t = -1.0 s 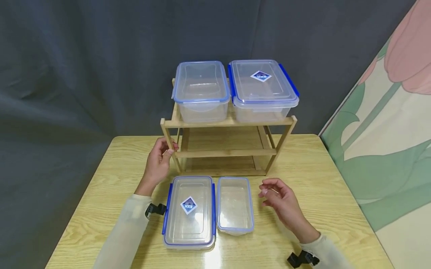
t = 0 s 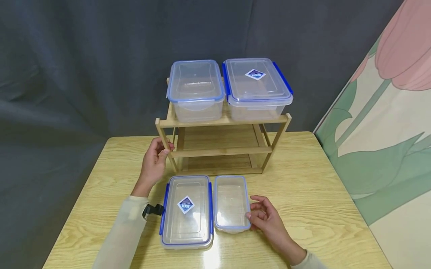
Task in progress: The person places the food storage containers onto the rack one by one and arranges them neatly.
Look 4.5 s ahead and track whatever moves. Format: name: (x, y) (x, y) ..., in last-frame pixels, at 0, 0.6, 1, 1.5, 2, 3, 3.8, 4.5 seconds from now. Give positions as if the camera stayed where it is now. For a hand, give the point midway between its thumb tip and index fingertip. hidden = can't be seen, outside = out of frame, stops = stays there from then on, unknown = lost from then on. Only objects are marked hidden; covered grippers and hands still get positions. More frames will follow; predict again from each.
small clear container with light blue rim: (232, 203) (232, 203) (230, 203) (231, 202) (231, 203) (234, 196) (227, 191) (216, 185)
right hand: (253, 207) (251, 209) (251, 209) (251, 209) (252, 212) (256, 207) (251, 203) (243, 196)

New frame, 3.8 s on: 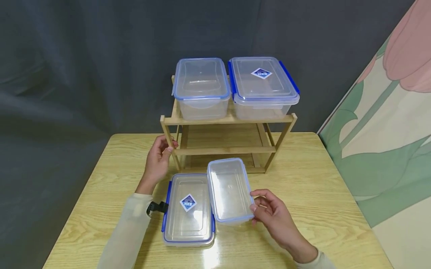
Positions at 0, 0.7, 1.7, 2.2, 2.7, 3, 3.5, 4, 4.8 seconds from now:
small clear container with light blue rim: (230, 191) (220, 184) (206, 165) (203, 157) (201, 149) (200, 147) (200, 142) (200, 140) (197, 138)
right hand: (255, 203) (247, 195) (231, 175) (227, 167) (222, 161) (221, 156) (220, 150) (220, 146) (218, 144)

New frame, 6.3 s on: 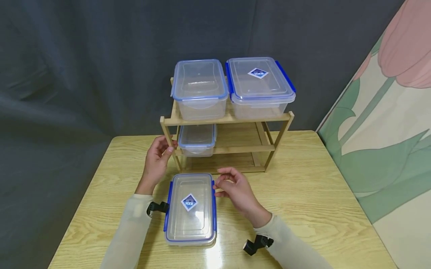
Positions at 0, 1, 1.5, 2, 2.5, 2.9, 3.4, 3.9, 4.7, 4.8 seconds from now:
shallow clear container with dark blue clips and diamond label: (191, 208) (191, 208) (191, 208) (190, 208) (190, 208) (193, 208) (195, 210) (196, 213) (205, 209) (205, 208)
right hand: (222, 178) (220, 208) (218, 214) (217, 220) (215, 217) (218, 216) (220, 213) (222, 214) (232, 212) (234, 211)

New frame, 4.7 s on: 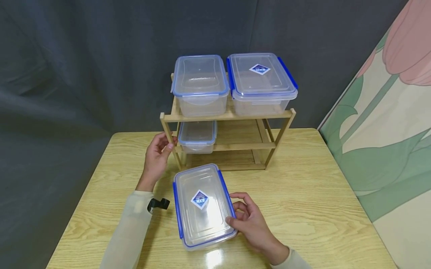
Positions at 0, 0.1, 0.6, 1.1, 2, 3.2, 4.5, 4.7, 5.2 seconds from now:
shallow clear container with dark blue clips and diamond label: (204, 206) (205, 206) (207, 206) (213, 205) (232, 188) (247, 164) (247, 149) (246, 146) (246, 141)
right hand: (232, 210) (234, 209) (238, 209) (246, 208) (266, 194) (278, 172) (277, 155) (277, 153) (277, 147)

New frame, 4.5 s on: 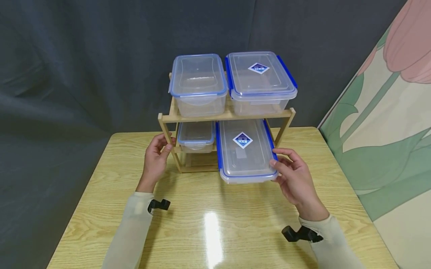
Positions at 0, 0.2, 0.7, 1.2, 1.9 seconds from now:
shallow clear container with dark blue clips and diamond label: (246, 149) (246, 147) (245, 141) (244, 137) (243, 134)
right hand: (277, 155) (276, 153) (276, 147) (274, 142) (272, 136)

